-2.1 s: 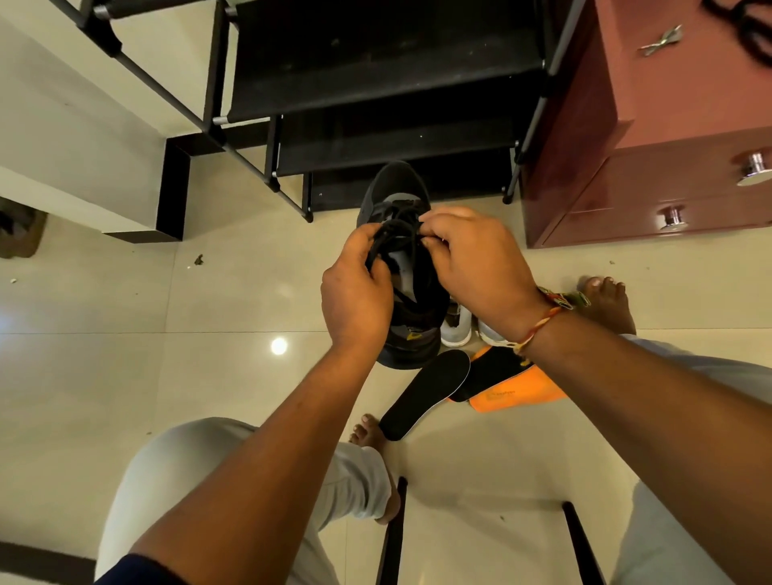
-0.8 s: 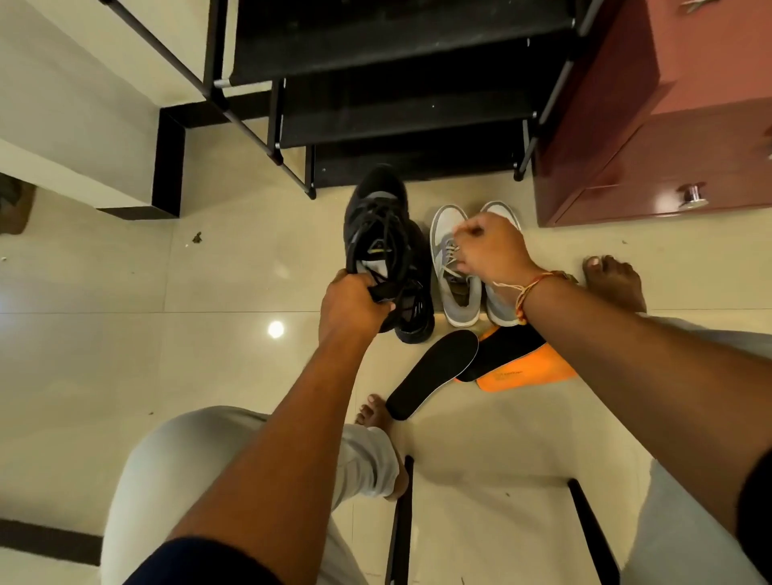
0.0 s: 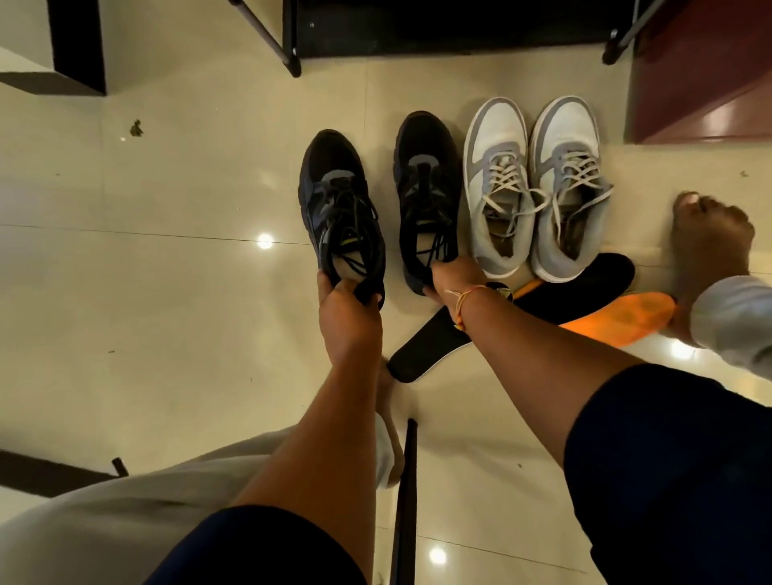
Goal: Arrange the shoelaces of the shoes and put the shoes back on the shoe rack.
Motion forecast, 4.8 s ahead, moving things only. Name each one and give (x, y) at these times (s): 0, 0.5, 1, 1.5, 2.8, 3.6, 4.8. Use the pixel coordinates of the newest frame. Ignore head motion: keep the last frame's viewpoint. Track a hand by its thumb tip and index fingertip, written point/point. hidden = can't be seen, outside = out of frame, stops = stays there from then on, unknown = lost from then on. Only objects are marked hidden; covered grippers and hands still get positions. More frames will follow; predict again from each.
black sneaker: (341, 215) (296, 197) hidden hidden hidden hidden hidden
left hand: (372, 295)/(361, 284) (353, 334)/(330, 310) unknown
right hand: (432, 258)/(436, 266) (462, 267)/(458, 263) unknown

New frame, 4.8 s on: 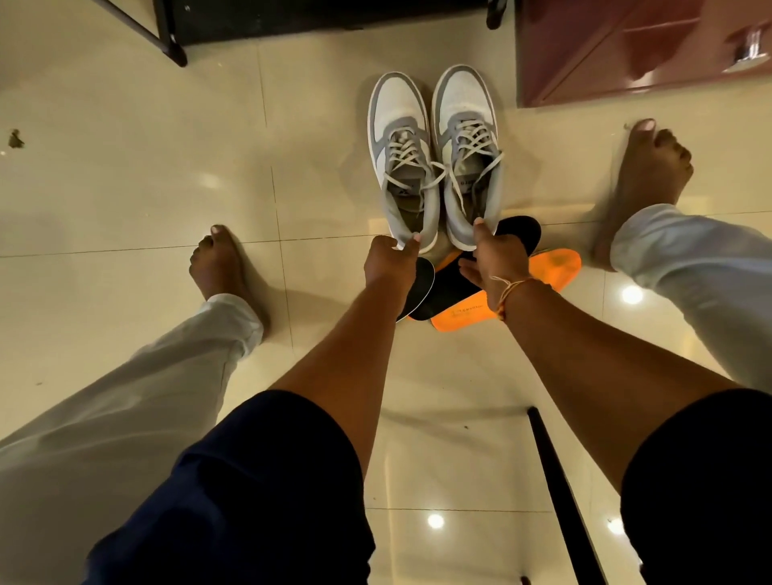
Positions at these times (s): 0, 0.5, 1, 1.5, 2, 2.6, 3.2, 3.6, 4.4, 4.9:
white and grey sneaker: (404, 159) (385, 153) (351, 143) hidden hidden hidden hidden hidden hidden hidden
white and grey sneaker: (468, 154) (467, 157) (461, 120) hidden hidden hidden hidden hidden hidden hidden
black insole: (419, 285) (419, 285) (419, 285) (419, 285) (419, 285) (419, 285) (419, 285) (419, 285) (395, 299) (349, 285)
black insole: (458, 277) (458, 277) (458, 277) (458, 277) (458, 277) (458, 277) (458, 277) (458, 277) (481, 264) (470, 254)
right hand: (476, 219)/(474, 237) (479, 222)/(481, 219) (495, 257)/(486, 253) unknown

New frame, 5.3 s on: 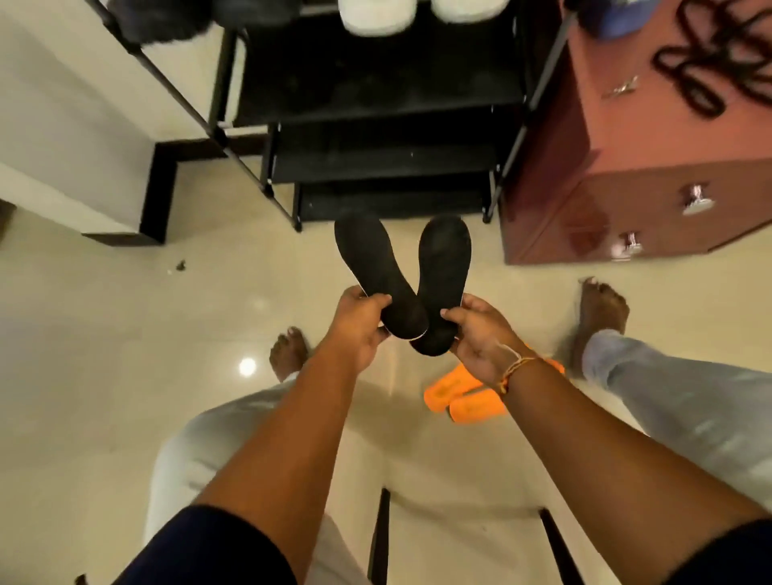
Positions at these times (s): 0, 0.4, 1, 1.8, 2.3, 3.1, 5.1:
black insole: (380, 275) (313, 169) (295, 115) (262, 98) (264, 95) (258, 77) hidden
black insole: (442, 283) (376, 176) (310, 113) (296, 92) (296, 89) (291, 73) hidden
orange insole: (456, 386) (456, 386) (456, 386) (456, 386) (456, 386) (456, 386) (444, 351)
orange insole: (485, 404) (485, 404) (485, 404) hidden hidden hidden (479, 361)
left hand: (388, 300)/(381, 289) (299, 204)/(302, 190) (284, 166)/(278, 162) (265, 137)/(248, 134) (263, 139)/(245, 129) (266, 137)/(254, 136) (433, 387)/(433, 389)
right hand: (441, 317)/(437, 300) (393, 211)/(388, 193) (301, 157)/(314, 140) (309, 123)/(312, 123) (310, 124)/(312, 120) (319, 126)/(327, 113) (478, 379)/(477, 382)

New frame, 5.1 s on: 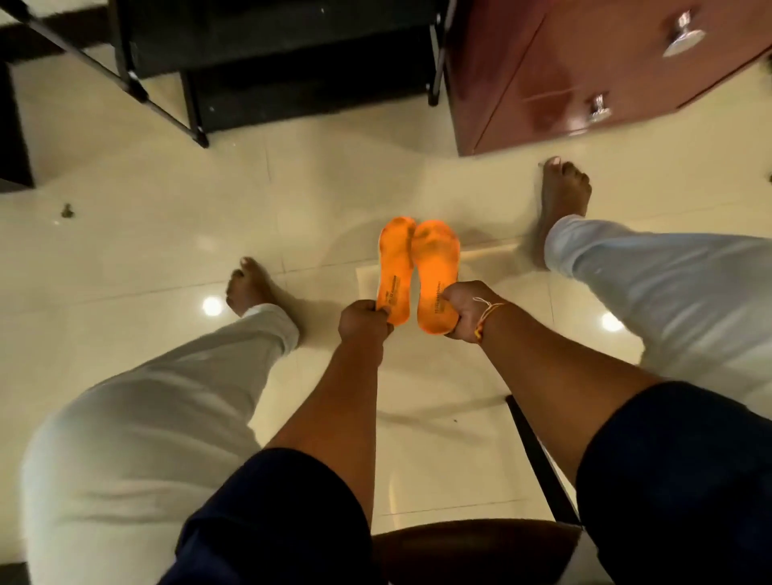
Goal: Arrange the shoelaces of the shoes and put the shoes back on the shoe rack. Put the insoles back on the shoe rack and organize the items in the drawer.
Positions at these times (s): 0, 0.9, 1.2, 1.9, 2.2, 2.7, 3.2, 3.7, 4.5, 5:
orange insole: (396, 270) outside outside outside outside stops
orange insole: (435, 275) outside outside outside stops
red drawer: (663, 36) (663, 36) (663, 36) (663, 36) (663, 36) (663, 36) (663, 36) (663, 36) (663, 36) (680, 23)
left hand: (390, 310)/(390, 311) (327, 159)/(327, 143) (301, 48)/(301, 40) outside outside/(295, 11) (407, 60)/(381, 10) unknown
right hand: (437, 294)/(437, 296) (431, 116)/(425, 62) outside outside outside outside unknown

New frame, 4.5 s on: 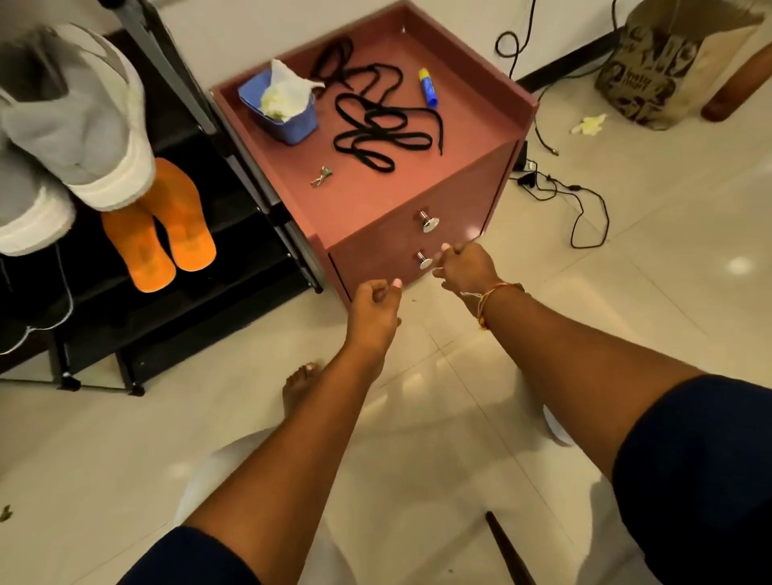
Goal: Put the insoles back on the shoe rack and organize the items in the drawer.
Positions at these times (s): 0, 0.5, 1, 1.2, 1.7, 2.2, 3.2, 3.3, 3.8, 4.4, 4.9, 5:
red drawer: (425, 217) (425, 215) (433, 218) (434, 230) (438, 239) (448, 259) (457, 274) stops
small silver keys: (321, 177) (321, 177) (321, 177) (321, 177) (321, 177) (321, 177) (321, 177) (321, 177) (348, 208) (404, 309) stops
left hand: (396, 280)/(390, 286) (393, 252)/(387, 260) (391, 257)/(380, 264) (403, 274)/(401, 287) (389, 294)/(389, 287) (421, 333)/(417, 329) (353, 258)/(360, 264) (350, 259)/(357, 263) (355, 261)/(361, 264) (375, 279)/(378, 268) (384, 275)/(385, 269) (384, 274)/(388, 269)
right hand: (439, 250)/(438, 264) (420, 219)/(432, 215) (436, 241)/(446, 236) (462, 262)/(468, 257) (451, 270)/(448, 258) (481, 305)/(485, 296) (352, 203)/(340, 169) (338, 190)/(322, 158) (357, 203)/(349, 205) (403, 312)/(403, 309) (435, 185)/(441, 192) (439, 146)/(441, 147)

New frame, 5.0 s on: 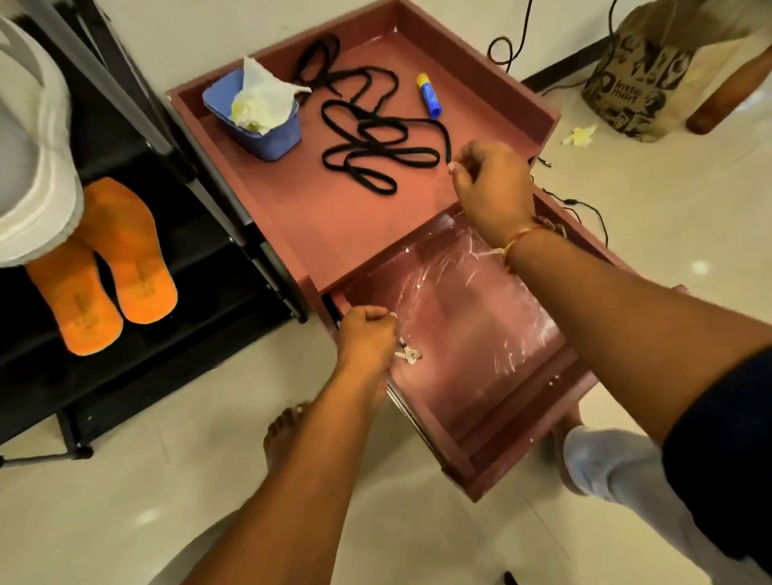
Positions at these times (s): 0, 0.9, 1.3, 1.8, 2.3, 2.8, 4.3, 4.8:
blue and yellow glue stick: (429, 95) (481, 131) (519, 286) (528, 281) (523, 277) (517, 272) hidden hidden
black shoelace: (374, 145) (374, 145) (374, 145) (374, 145) (374, 145) (380, 144) (396, 172) (393, 183)
left hand: (392, 319)/(398, 314) (402, 309)/(405, 302) (423, 301)/(428, 304) (425, 296)/(427, 302) (419, 293)/(425, 296) (411, 288)/(417, 291) (451, 283)/(458, 284) (422, 272)/(414, 249)
right hand: (455, 164)/(457, 164) (484, 149)/(491, 156) (535, 300)/(538, 288) (543, 293)/(550, 283) (481, 211)/(485, 203) (453, 167)/(451, 161) (509, 265)/(489, 286) (430, 258)/(422, 282)

